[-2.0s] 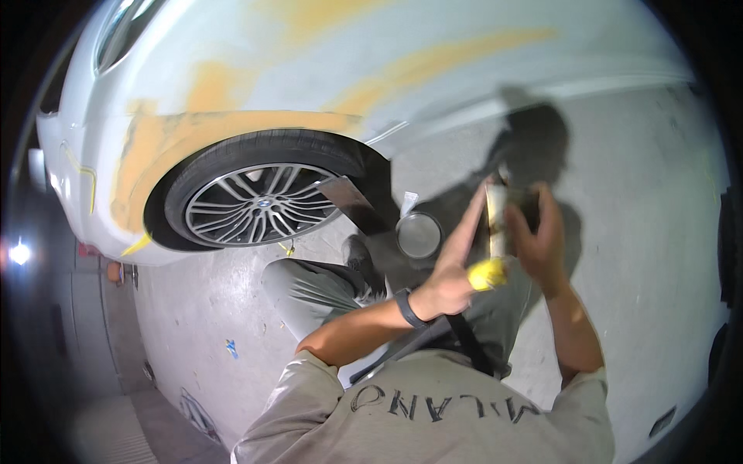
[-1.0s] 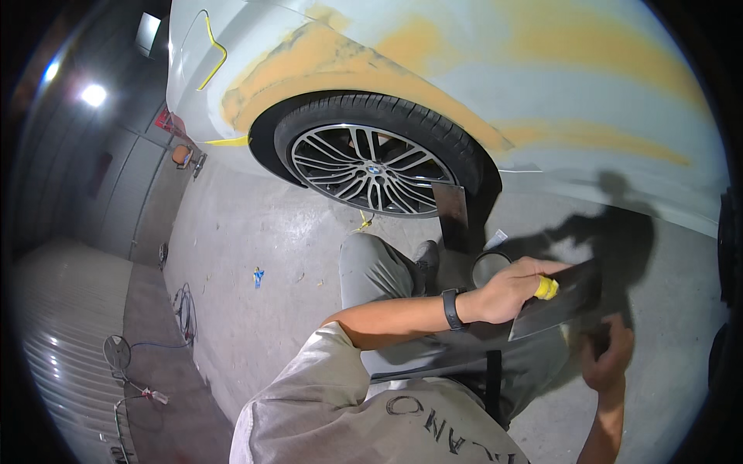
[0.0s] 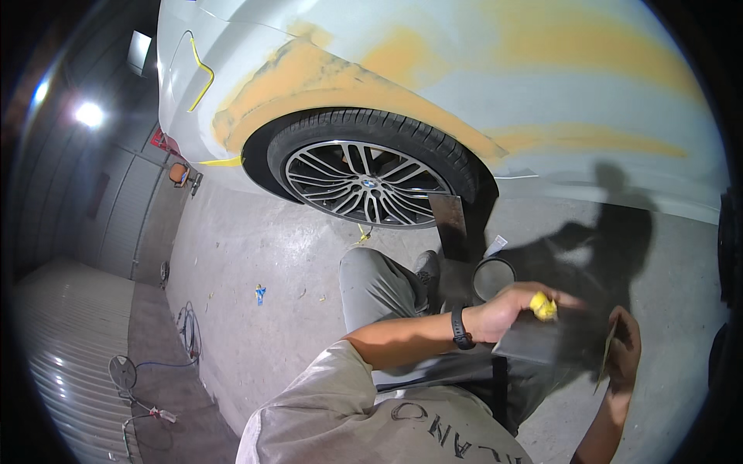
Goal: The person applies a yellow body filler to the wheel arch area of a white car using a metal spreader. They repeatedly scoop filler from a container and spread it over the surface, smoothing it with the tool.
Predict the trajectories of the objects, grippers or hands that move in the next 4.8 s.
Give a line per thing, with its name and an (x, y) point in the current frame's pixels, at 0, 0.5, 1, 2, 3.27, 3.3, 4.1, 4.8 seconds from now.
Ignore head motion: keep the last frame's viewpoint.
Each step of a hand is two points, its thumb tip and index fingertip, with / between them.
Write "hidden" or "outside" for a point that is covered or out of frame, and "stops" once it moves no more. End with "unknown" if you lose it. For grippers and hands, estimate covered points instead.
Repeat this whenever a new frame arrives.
rectangular steel scraper blade: (548, 339) (543, 333) (539, 285) (536, 259) (543, 270) (541, 270) (550, 285) (571, 330)
filler-coated spreader: (605, 348) (615, 314) (567, 321) (570, 295) (577, 323) (575, 322) (557, 338) (618, 305)
left hand: (545, 303)/(577, 293) (556, 320)/(570, 312) (540, 280)/(543, 267) (537, 258)/(536, 235) (542, 265)/(544, 247) (543, 265)/(544, 246) (552, 274)/(558, 261) (575, 314)/(584, 287)
right hand: (613, 340)/(610, 326) (623, 310)/(622, 296) (571, 327)/(583, 305) (563, 309)/(571, 286) (561, 326)/(563, 318) (560, 328)/(564, 318) (565, 338)/(568, 325) (624, 309)/(608, 265)

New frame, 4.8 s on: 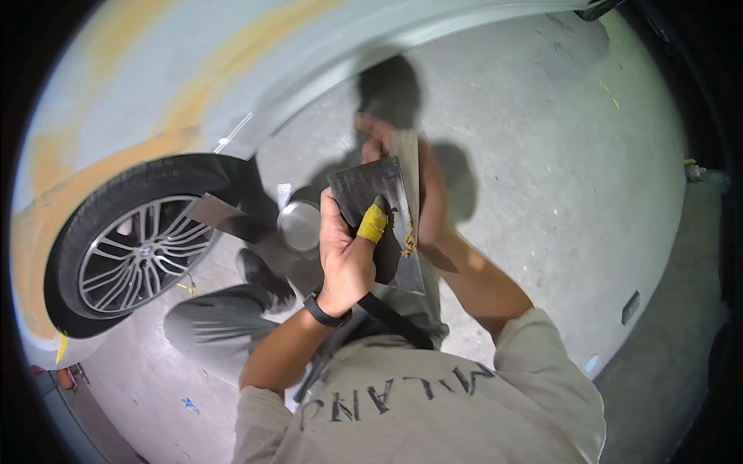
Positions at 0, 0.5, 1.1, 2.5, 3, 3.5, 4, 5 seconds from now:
rectangular steel scraper blade: (378, 220) (322, 187) (297, 163) (219, 247) (255, 345) (188, 315) (182, 346) (211, 311)
filler-coated spreader: (404, 157) (401, 167) (381, 167) (283, 245) (289, 293) (238, 350) (232, 329) (203, 299)
left hand: (368, 203)/(354, 172) (311, 189)/(297, 152) (275, 150)/(279, 122) (218, 239)/(206, 225) (240, 317)/(243, 291) (177, 299)/(175, 279) (172, 331)/(165, 310) (189, 283)/(212, 258)
right hand: (414, 154)/(356, 130) (387, 171)/(390, 143) (396, 178)/(376, 164) (284, 258)/(290, 259) (288, 287)/(273, 259) (219, 344)/(235, 288) (204, 319)/(257, 318) (196, 315)/(225, 278)

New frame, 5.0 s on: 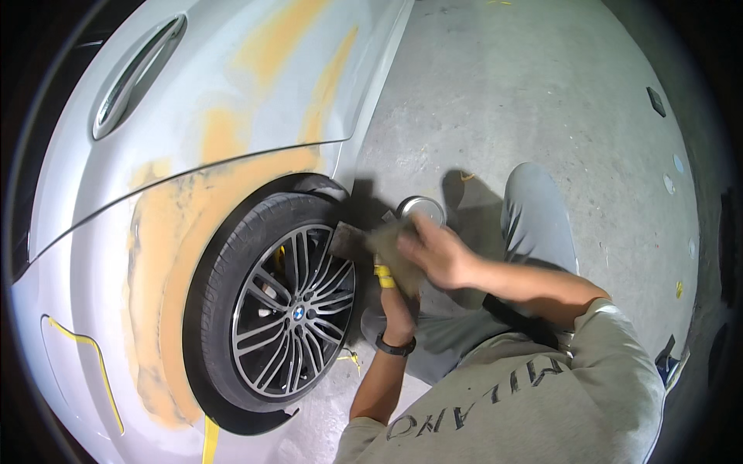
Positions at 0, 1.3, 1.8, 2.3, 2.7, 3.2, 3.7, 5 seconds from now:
rectangular steel scraper blade: (401, 278) (413, 280) (441, 275) (398, 216) (402, 211) (429, 196) (368, 198) (425, 267)
filler-coated spreader: (394, 244) (440, 257) (403, 238) (423, 176) (428, 154) (456, 149) (397, 146) (348, 52)
left hand: (370, 258)/(379, 231) (397, 277)/(378, 250) (441, 262)/(440, 256) (395, 222)/(387, 210) (390, 212)/(361, 212) (416, 195)/(400, 186) (349, 198)/(333, 186) (420, 270)/(411, 256)
right hand: (395, 250)/(402, 221) (464, 258)/(436, 260) (414, 239)/(397, 210) (420, 168)/(408, 160) (441, 154)/(423, 144) (474, 161)/(456, 160) (429, 152)/(411, 149) (354, 64)/(347, 49)

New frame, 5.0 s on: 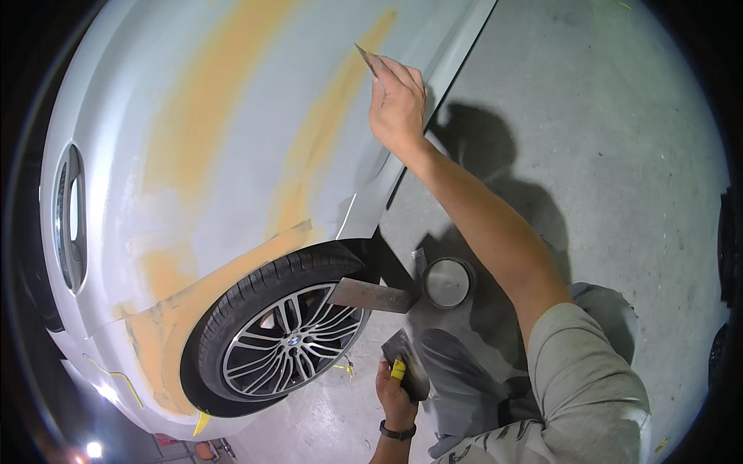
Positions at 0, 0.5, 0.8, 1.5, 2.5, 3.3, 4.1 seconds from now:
rectangular steel scraper blade: (406, 364) (404, 369) (372, 356) (384, 309) (422, 266) (434, 254) (432, 314)
filler-coated spreader: (367, 61) (279, 179) (342, 304) (377, 396) (595, 275) (548, 251) (451, 274)
round metal can lid: (447, 282) (447, 282) (447, 282) (447, 282) (447, 282) (452, 277) (459, 327)
left hand: (399, 367)/(399, 347) (390, 371)/(391, 354) (355, 362)/(348, 340) (370, 328)/(364, 308) (433, 290)/(427, 272) (464, 285)/(439, 254) (464, 323)/(436, 309)
right hand: (376, 82)/(366, 56) (303, 187)/(279, 175) (338, 299)/(335, 270) (419, 405)/(397, 421) (604, 277)/(603, 280) (543, 236)/(537, 237) (465, 277)/(460, 278)

